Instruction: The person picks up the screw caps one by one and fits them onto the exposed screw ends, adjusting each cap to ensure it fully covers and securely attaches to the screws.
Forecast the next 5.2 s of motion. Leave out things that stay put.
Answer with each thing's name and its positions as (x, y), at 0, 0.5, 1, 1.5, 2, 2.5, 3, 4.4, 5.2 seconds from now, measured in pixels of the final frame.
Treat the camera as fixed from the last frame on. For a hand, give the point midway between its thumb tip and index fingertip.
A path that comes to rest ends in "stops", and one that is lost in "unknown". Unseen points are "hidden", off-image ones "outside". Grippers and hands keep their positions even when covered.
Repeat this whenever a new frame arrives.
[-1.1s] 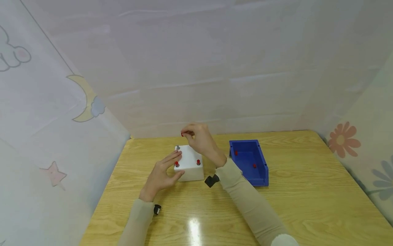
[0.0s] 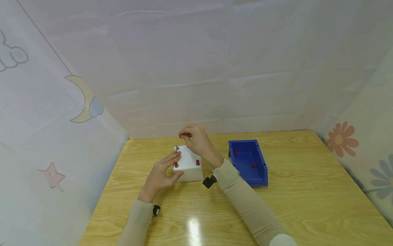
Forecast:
small red screw cap: (180, 137) (179, 136) (179, 137) (177, 138) (177, 139) (176, 140) (176, 141) stops
right hand: (183, 136) (182, 137) (182, 137) (180, 138) (180, 139) (179, 140) (179, 141) stops

